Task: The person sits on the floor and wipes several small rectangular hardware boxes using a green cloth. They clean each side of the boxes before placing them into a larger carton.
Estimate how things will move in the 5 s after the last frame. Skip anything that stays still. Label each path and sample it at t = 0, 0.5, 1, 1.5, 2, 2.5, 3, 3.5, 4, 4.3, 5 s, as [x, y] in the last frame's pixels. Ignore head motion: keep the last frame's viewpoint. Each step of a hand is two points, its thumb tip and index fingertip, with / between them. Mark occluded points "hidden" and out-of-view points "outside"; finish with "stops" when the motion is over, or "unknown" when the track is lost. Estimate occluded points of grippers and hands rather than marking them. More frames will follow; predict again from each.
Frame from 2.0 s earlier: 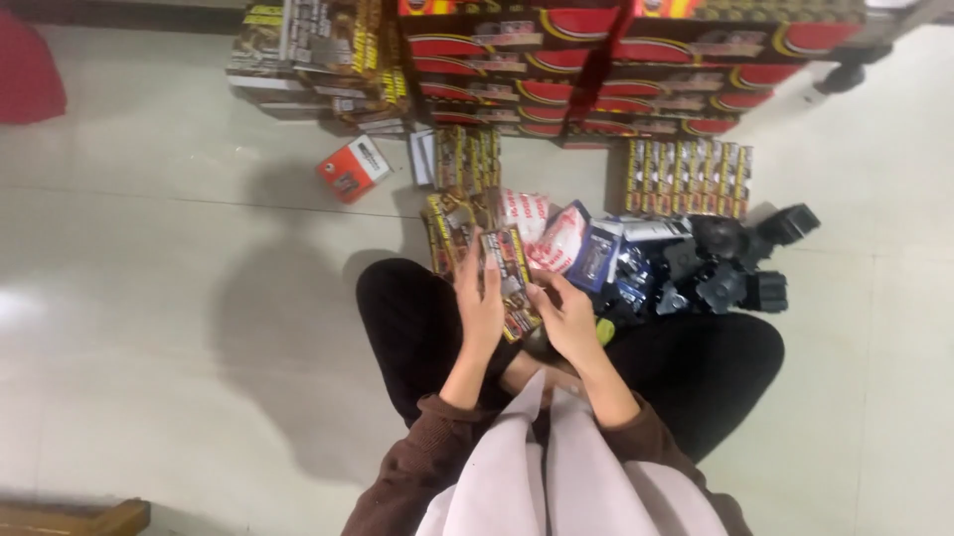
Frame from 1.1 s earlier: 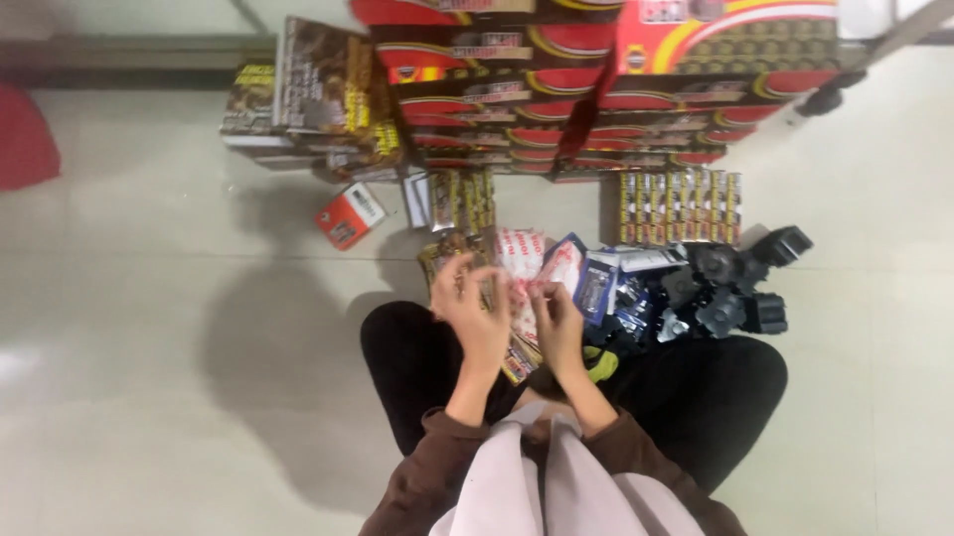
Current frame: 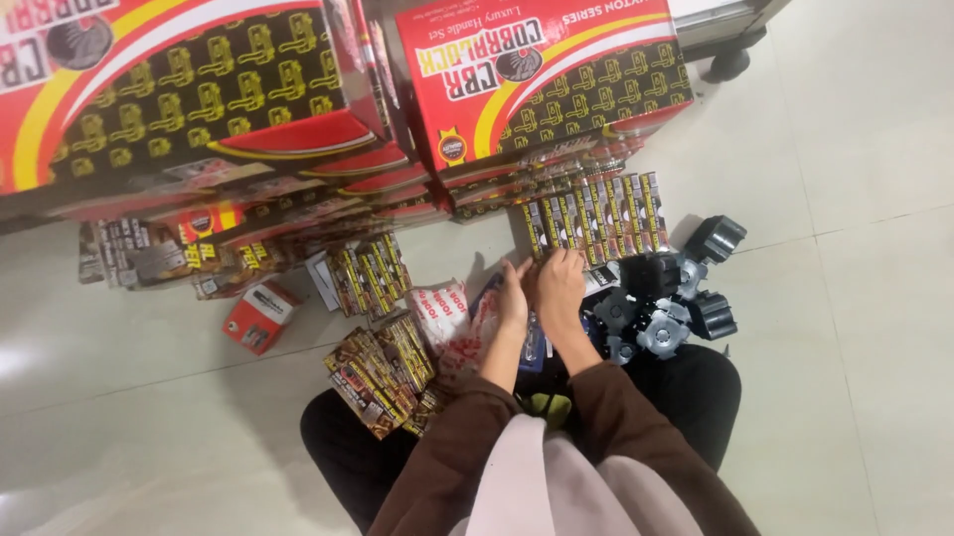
small brown and yellow hardware box: [534, 234] [524, 280] [492, 411] [482, 481] [479, 490] [475, 507] [487, 519] [472, 532] [476, 482] [478, 479] [504, 496]
green and black cloth: [549, 408] [549, 408] [538, 415] [561, 444] [496, 486] [515, 510] [513, 501] [504, 505] [511, 526] outside [512, 439]
left hand: [505, 259]/[536, 253] [511, 302]/[494, 287] [486, 422]/[468, 384] [441, 468]/[501, 449] [438, 486]/[473, 442] [435, 520]/[445, 447] [450, 522]/[459, 448] outside/[440, 457] [432, 495]/[468, 443] [435, 476]/[506, 445] [466, 480]/[520, 458]
right hand: [544, 266]/[555, 261] [543, 302]/[552, 297] [559, 416]/[556, 409] [610, 454]/[598, 450] outside outside outside outside outside outside [516, 487]/[496, 486]

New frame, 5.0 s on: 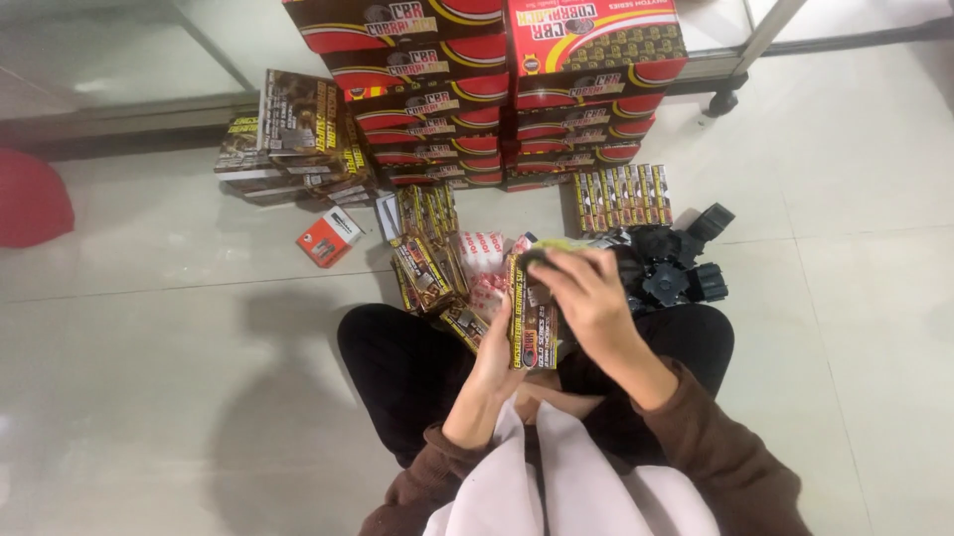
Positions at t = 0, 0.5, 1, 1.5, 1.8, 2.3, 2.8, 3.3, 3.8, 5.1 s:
small brown and yellow hardware box: [532, 313] [524, 305] [519, 304] [506, 300] [507, 298] [523, 318] [526, 315] [529, 313] [525, 306] [527, 323]
green and black cloth: [546, 259] [524, 292] [529, 308] [518, 334] [553, 315] [553, 281] [547, 260] [554, 260] [532, 301] [536, 279]
left hand: [508, 284]/[547, 295] [493, 281]/[531, 288] [491, 284]/[522, 287] [472, 278]/[510, 273] [486, 284]/[513, 268] [510, 296]/[527, 260] [514, 298]/[523, 268] [520, 292]/[520, 277] [514, 284]/[514, 267] [570, 310]/[554, 290]
right hand: [549, 273]/[535, 267] [517, 309]/[503, 300] [530, 324]/[516, 320] [520, 344]/[506, 343] [553, 314]/[546, 312] [555, 303]/[538, 297] [556, 270]/[537, 265] [563, 268]/[544, 268] [537, 322]/[523, 314] [538, 285]/[530, 284]

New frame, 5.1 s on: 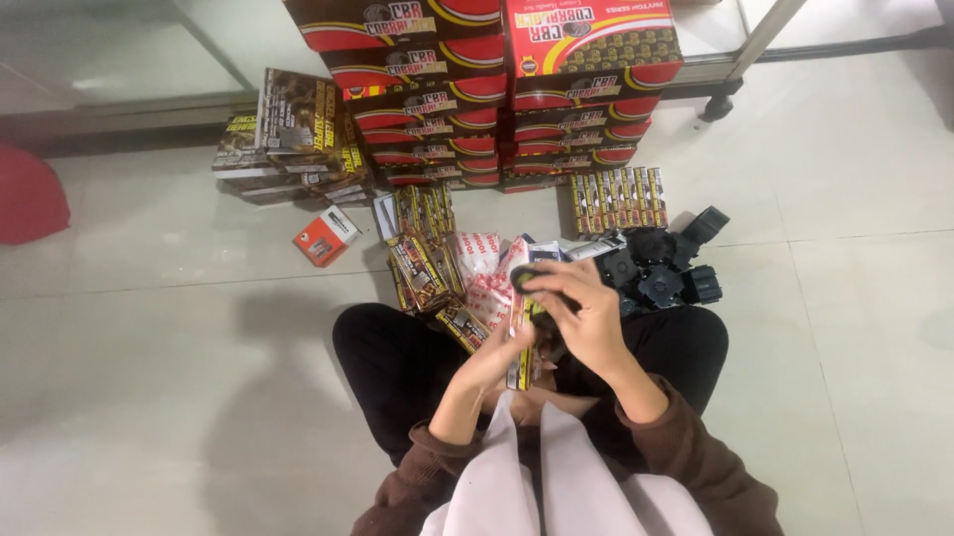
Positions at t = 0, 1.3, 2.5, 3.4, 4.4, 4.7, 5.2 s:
small brown and yellow hardware box: [522, 328] [537, 323] [526, 334] [490, 300] stops
green and black cloth: [531, 283] [559, 285] [545, 277] [533, 326] [537, 312] [526, 337] [539, 320]
left hand: [564, 313]/[549, 295] [546, 363]/[550, 314] [534, 296]/[532, 303] [481, 263]/[494, 272] [468, 272]/[496, 262] stops
right hand: [533, 289]/[524, 288] [573, 286]/[561, 296] [552, 288]/[542, 280] [536, 325]/[523, 323] [534, 316]/[528, 316] [524, 343]/[514, 343] [541, 324]/[539, 323]

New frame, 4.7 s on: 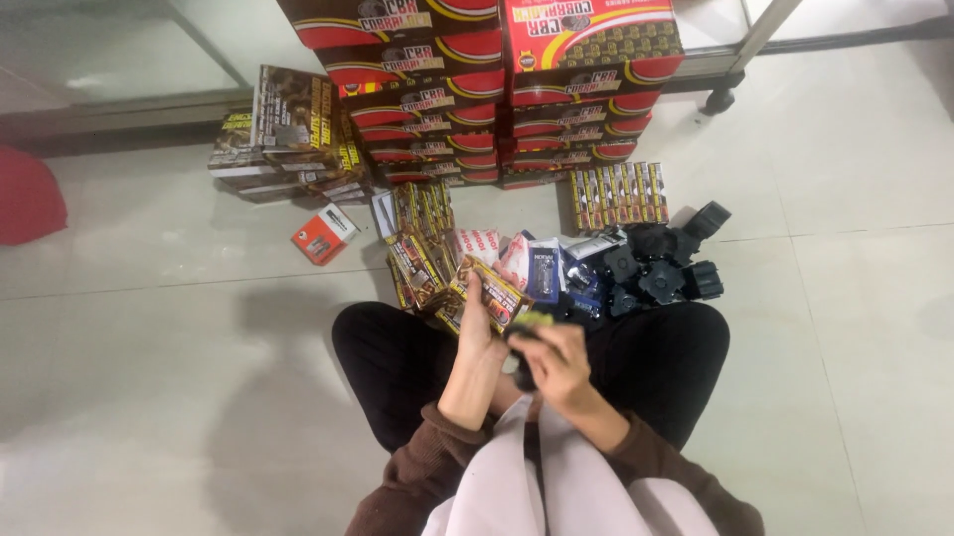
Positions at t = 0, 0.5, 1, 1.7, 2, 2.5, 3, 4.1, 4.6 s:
small brown and yellow hardware box: [490, 293] [492, 298] [496, 303] [532, 324] [530, 313] [506, 313] [510, 322] [523, 322] [509, 318]
green and black cloth: [526, 335] [539, 319] [519, 360] [530, 313] [527, 352] [529, 320] [533, 280] [534, 278] [530, 311]
left hand: [472, 272]/[496, 265] [473, 271]/[501, 264] [472, 283]/[513, 271] [506, 312]/[528, 304] [500, 291]/[550, 265] [471, 272]/[526, 256] [497, 283]/[509, 285] [471, 277]/[528, 257] [475, 273]/[542, 265]
right hand: [524, 342]/[514, 341] [541, 323]/[538, 322] [520, 363]/[516, 363] [533, 322]/[521, 321] [524, 373]/[509, 362] [531, 328]/[518, 319] [537, 282]/[524, 274] [534, 289]/[522, 280] [541, 319]/[525, 313]

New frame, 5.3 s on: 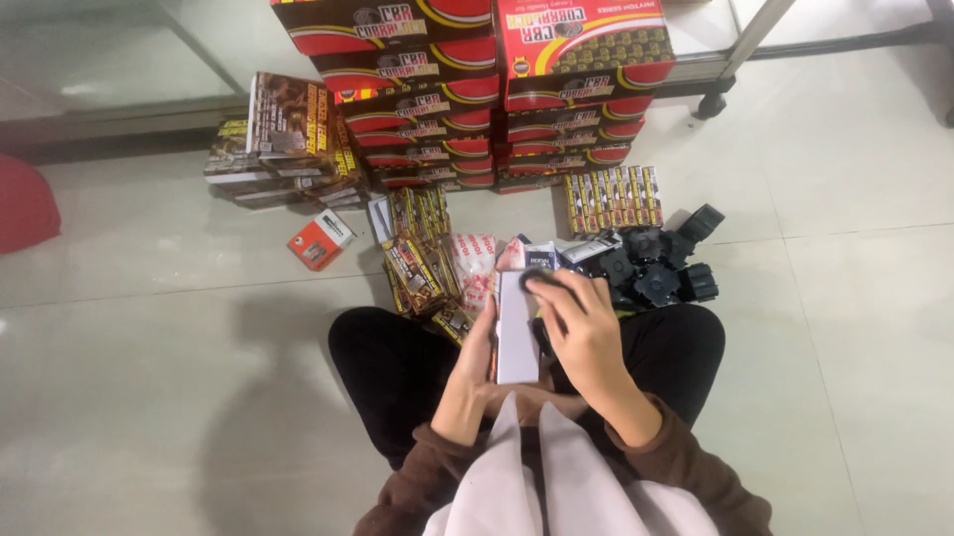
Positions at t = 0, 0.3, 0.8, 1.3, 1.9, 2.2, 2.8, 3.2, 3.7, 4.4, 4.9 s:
small brown and yellow hardware box: [517, 326] [499, 303] [504, 306] [509, 313] [520, 314] [520, 318] [510, 305] [531, 340] [512, 332] [495, 307] [492, 291]
green and black cloth: [537, 283] [511, 357] [519, 357] [516, 356] [523, 341] [541, 322] [576, 311] [552, 310] [567, 314] [542, 345] [530, 328]
left hand: [492, 292]/[531, 306] [468, 277]/[483, 239] [472, 275]/[525, 256] [477, 280]/[531, 258] [485, 269]/[547, 268] [490, 286]/[551, 270] [530, 341]/[510, 272] [533, 365]/[528, 312] [525, 344]/[517, 267] [508, 321]/[496, 246] [504, 282]/[469, 281]
right hand: [544, 293]/[532, 285] [511, 365]/[499, 357] [524, 368]/[518, 357] [517, 373]/[512, 360] [530, 349]/[514, 342] [549, 329]/[534, 323] [577, 315]/[566, 310] [558, 317]/[546, 318] [568, 284]/[559, 274] [542, 326]/[534, 318] [523, 335]/[518, 333]

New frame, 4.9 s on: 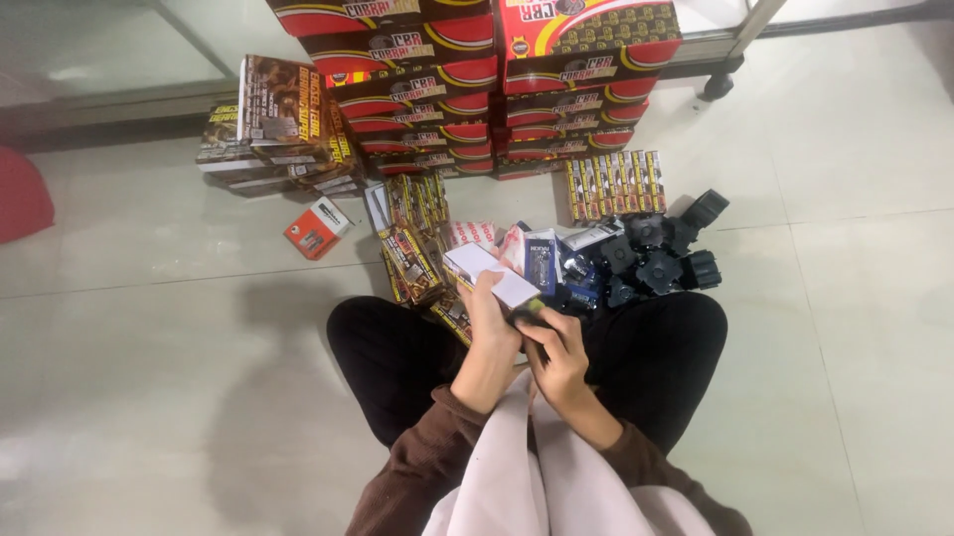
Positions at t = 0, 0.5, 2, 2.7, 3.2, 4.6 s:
small brown and yellow hardware box: [492, 278] [494, 285] [476, 317] [459, 324] [464, 330] [466, 341]
left hand: [505, 269]/[469, 268] [504, 271]/[475, 268] [447, 332]/[440, 310] [449, 337]/[432, 320] [426, 325]/[450, 315] [424, 336]/[451, 319]
right hand: [524, 325]/[519, 323] [532, 324]/[524, 324] [482, 319]/[484, 306] [474, 326]/[471, 300] [469, 296]/[470, 320] [457, 317]/[476, 322]

